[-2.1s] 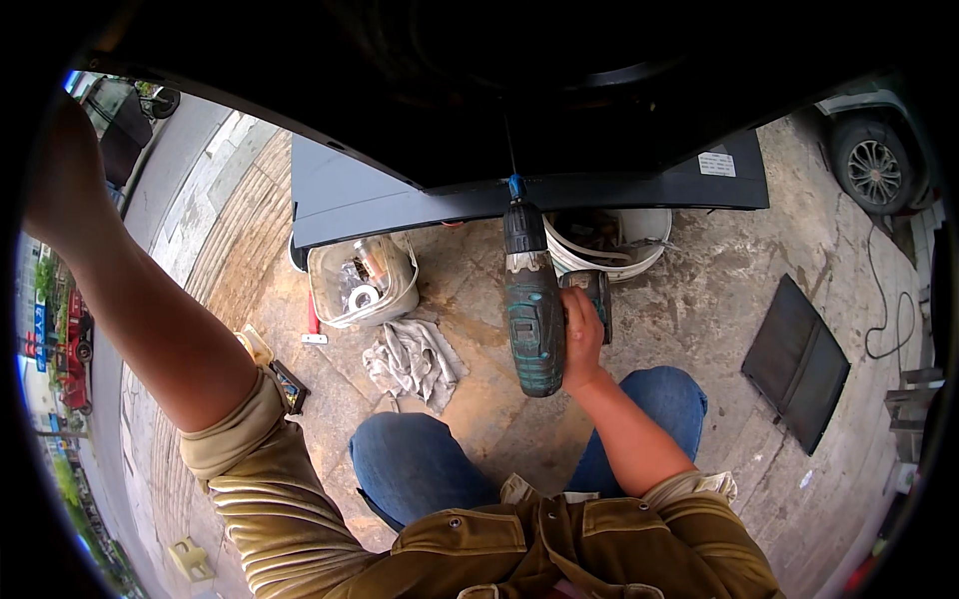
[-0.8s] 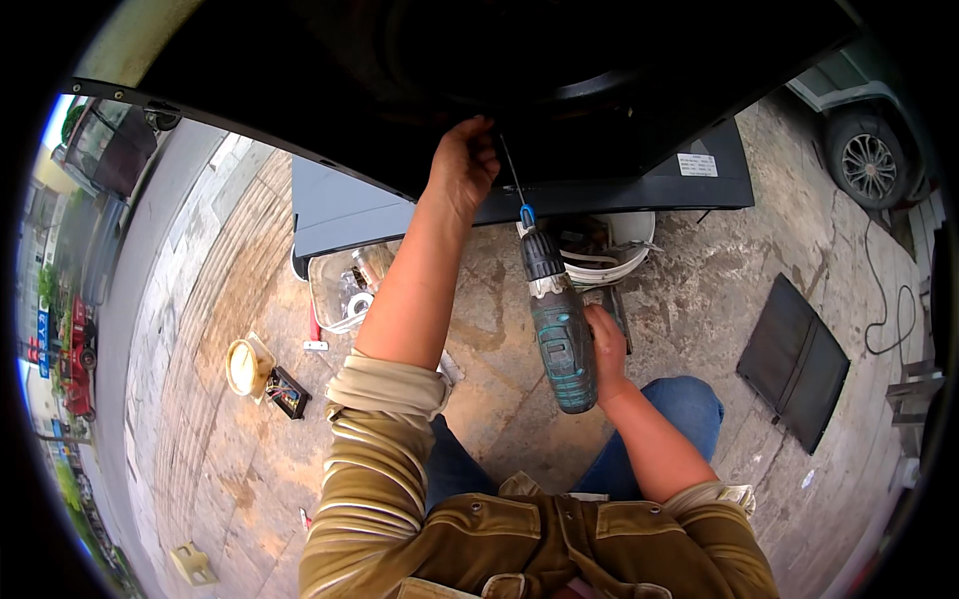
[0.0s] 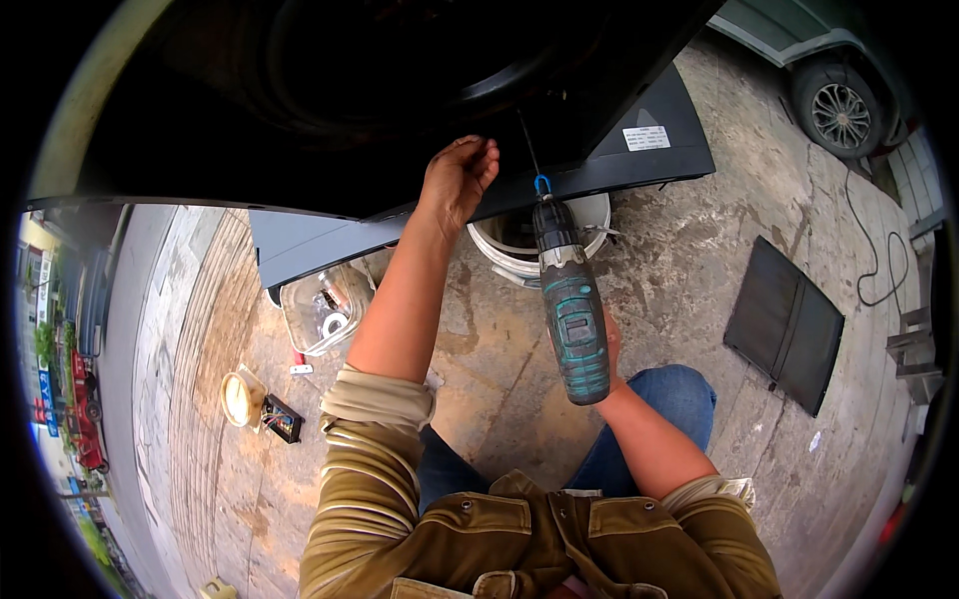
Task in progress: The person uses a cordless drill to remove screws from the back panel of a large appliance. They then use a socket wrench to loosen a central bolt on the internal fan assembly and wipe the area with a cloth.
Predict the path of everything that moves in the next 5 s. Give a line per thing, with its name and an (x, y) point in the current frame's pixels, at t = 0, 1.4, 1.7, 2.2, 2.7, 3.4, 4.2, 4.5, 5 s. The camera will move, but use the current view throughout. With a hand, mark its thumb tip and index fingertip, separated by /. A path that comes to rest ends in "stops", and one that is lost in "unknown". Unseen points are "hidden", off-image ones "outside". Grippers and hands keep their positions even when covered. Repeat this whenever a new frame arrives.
teal and black cordless drill: (572, 307) (560, 295) (564, 294) (568, 293) (575, 291) (573, 297) (638, 306) (661, 320) (670, 307)
left hand: (473, 137)/(480, 138) (522, 119)/(522, 112) (516, 123)/(521, 120) (493, 145)/(498, 144) (479, 182)/(466, 187) (469, 178)/(455, 189) (528, 92)/(528, 97) (526, 94)/(529, 100) (533, 114)/(534, 111)
right hand: (590, 302)/(567, 303) (556, 305)/(561, 286) (577, 296)/(568, 281) (572, 293)/(564, 282) (534, 306)/(536, 292) (531, 311)/(535, 300) (604, 332)/(610, 303) (619, 331)/(629, 290) (621, 328)/(632, 304)

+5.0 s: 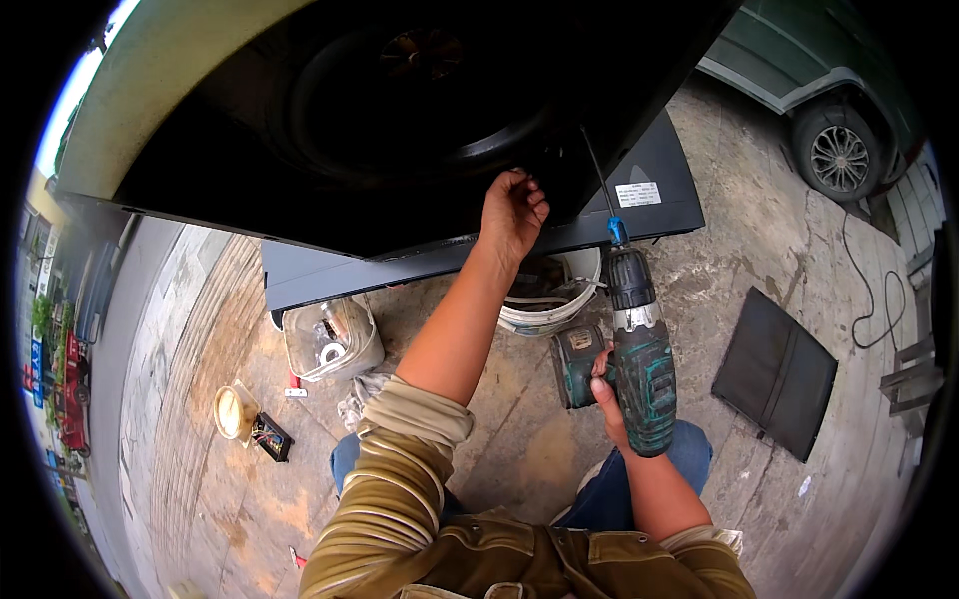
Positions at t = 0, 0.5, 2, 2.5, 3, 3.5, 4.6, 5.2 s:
teal and black cordless drill: (640, 362) (632, 353) (628, 347) (638, 369) (671, 388) (670, 400) (662, 354) (734, 377)
left hand: (524, 176)/(525, 173) (559, 145)/(574, 141) (507, 201)/(510, 191) (556, 120)/(578, 132) (577, 94)/(586, 104) (574, 132)/(583, 125) (543, 69)/(542, 51) (471, 216)/(455, 221)
right hand: (593, 381)/(604, 358) (586, 369)/(597, 356) (622, 343)/(621, 331) (617, 372)/(630, 354) (633, 395)/(640, 378) (628, 401)/(634, 382) (622, 372)/(632, 345) (703, 393)/(722, 351)

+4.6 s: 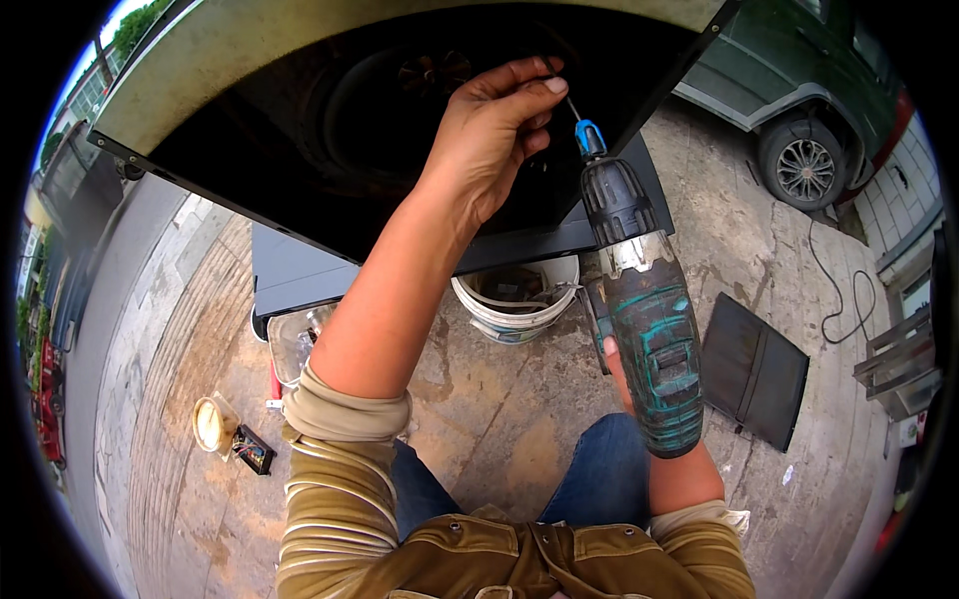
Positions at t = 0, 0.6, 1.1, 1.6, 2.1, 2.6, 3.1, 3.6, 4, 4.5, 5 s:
teal and black cordless drill: (650, 320) (714, 332) (722, 327) (707, 332) (705, 333) (704, 332) (665, 372) (691, 365) (658, 368) (555, 380) (476, 405)
left hand: (565, 87)/(561, 74) (469, 219)/(454, 224) (474, 237)/(457, 245) (469, 245)/(461, 248) (470, 243)/(461, 246) (465, 239)/(457, 238) (526, 49)/(509, 32) (514, 62)/(510, 57) (399, 198)/(395, 184) (334, 179)/(373, 176) (349, 153)/(378, 132)
right hand: (617, 339)/(624, 315) (689, 352)/(702, 310) (683, 352)/(690, 312) (654, 361)/(676, 312) (657, 357)/(670, 320) (659, 354)/(668, 328) (617, 393)/(628, 365) (642, 383)/(643, 356) (603, 385)/(603, 373) (513, 398)/(512, 358) (443, 406)/(457, 381)

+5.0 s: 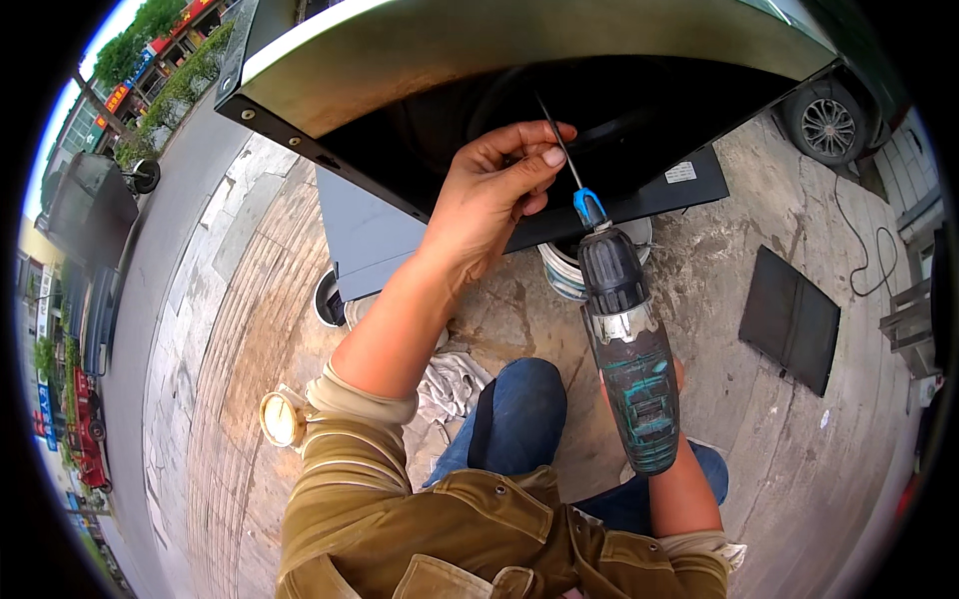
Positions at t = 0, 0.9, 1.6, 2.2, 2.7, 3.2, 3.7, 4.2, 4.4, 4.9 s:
teal and black cordless drill: (632, 359) (625, 340) (644, 349) (637, 351) (666, 361) (699, 366) (698, 368) (713, 355) (702, 349) (657, 380)
left hand: (564, 154)/(574, 133) (556, 139)/(567, 121) (504, 164)/(517, 152) (483, 184)/(498, 172) (504, 184)/(519, 177) (529, 77)/(515, 79) (533, 63)/(511, 76) (553, 229)/(551, 227) (460, 338)/(462, 332) (334, 343)/(338, 342)
right hand: (604, 364)/(614, 341) (599, 347)/(606, 333) (647, 353)/(659, 332) (633, 352)/(646, 330) (648, 368)/(658, 351) (667, 382)/(676, 365) (668, 385)/(677, 370) (683, 374)/(690, 355) (671, 370)/(680, 346) (641, 398)/(641, 387)

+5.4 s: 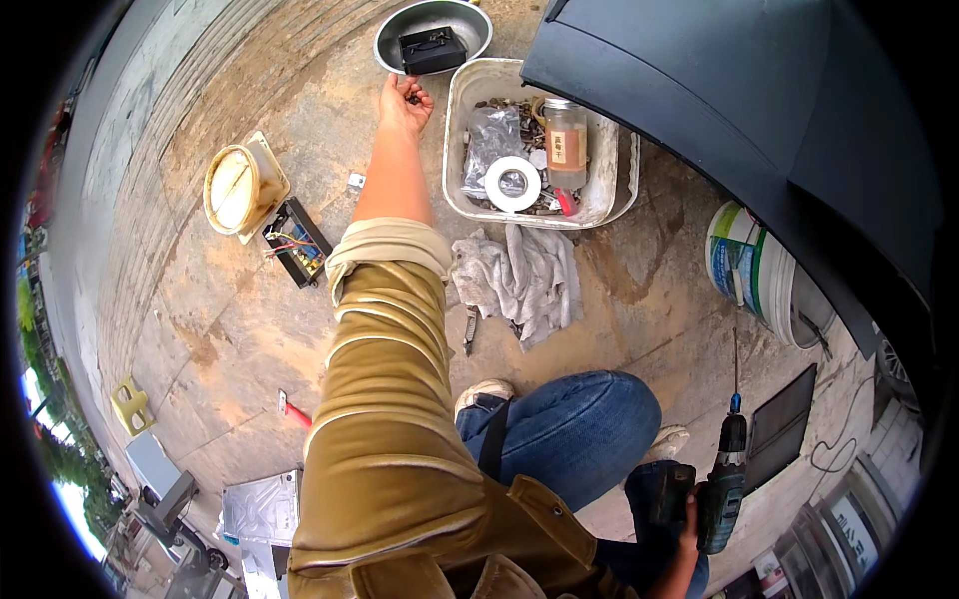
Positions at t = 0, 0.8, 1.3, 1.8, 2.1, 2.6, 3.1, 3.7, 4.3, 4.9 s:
teal and black cordless drill: (719, 493) (739, 445) (739, 433) (740, 439) (739, 440) (736, 442) (725, 437) (695, 430) (733, 472) (687, 460)
grey-white cloth rag: (518, 280) (518, 280) (518, 280) (518, 280) (518, 280) (518, 280) (518, 280) (520, 269) (557, 287) (904, 303)
metal bowl holding a black plastic cover: (433, 39) (407, 275) stops
left hand: (392, 75)/(412, 80) (376, 324)/(382, 334) (373, 269)/(375, 259) (369, 277)/(376, 249) (376, 282)/(381, 258) (352, 253)/(370, 247) (487, 292)/(495, 265) (508, 242)/(502, 235) (556, 263)/(537, 245) unknown
right hand: (690, 500)/(698, 489) (701, 463)/(700, 457) (706, 455)/(707, 445) (703, 460)/(704, 449) (705, 460)/(708, 450) (703, 461)/(705, 452) (696, 458)/(702, 446) (696, 483)/(706, 470) (719, 490)/(723, 488) (688, 462)/(689, 467)

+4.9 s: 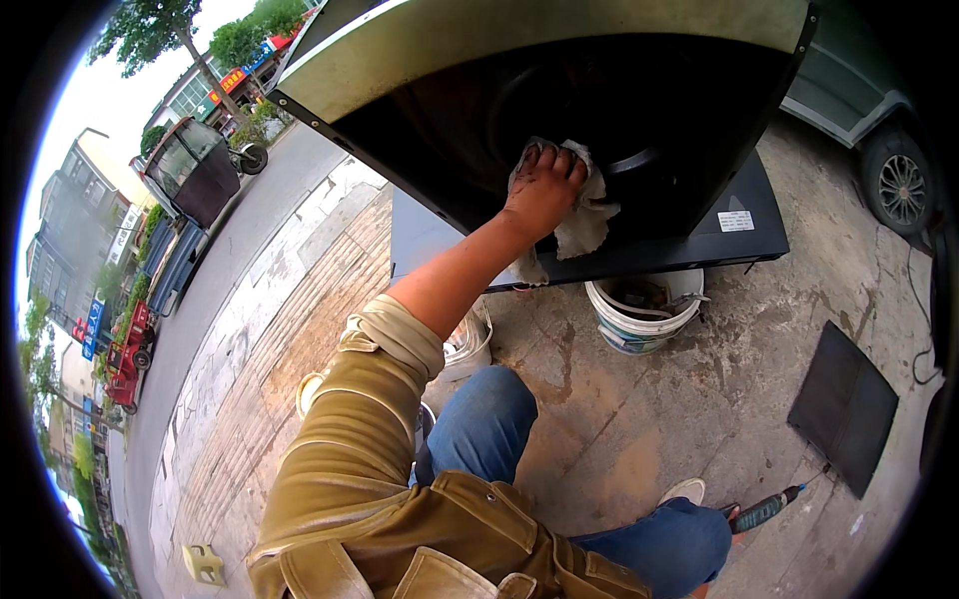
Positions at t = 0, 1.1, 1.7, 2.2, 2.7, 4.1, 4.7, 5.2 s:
grey-white cloth rag: (577, 210) (605, 310) (402, 404) (365, 381) (393, 378) (421, 330) (421, 330) hidden
black fan inlet ring: (581, 117) (613, 232) (345, 352) (331, 360) (379, 350) (372, 362) (372, 362) hidden
left hand: (567, 185)/(578, 161) (580, 311)/(591, 291) (387, 394)/(381, 377) (360, 371)/(351, 366) (421, 366)/(420, 352) (369, 455)/(377, 448) (407, 507)/(404, 496) (861, 548)/(857, 542)
right hand: (742, 508)/(750, 513) (841, 268)/(901, 193) (694, 328)/(713, 295) (703, 349)/(716, 319) (739, 369)/(758, 340) outside unknown

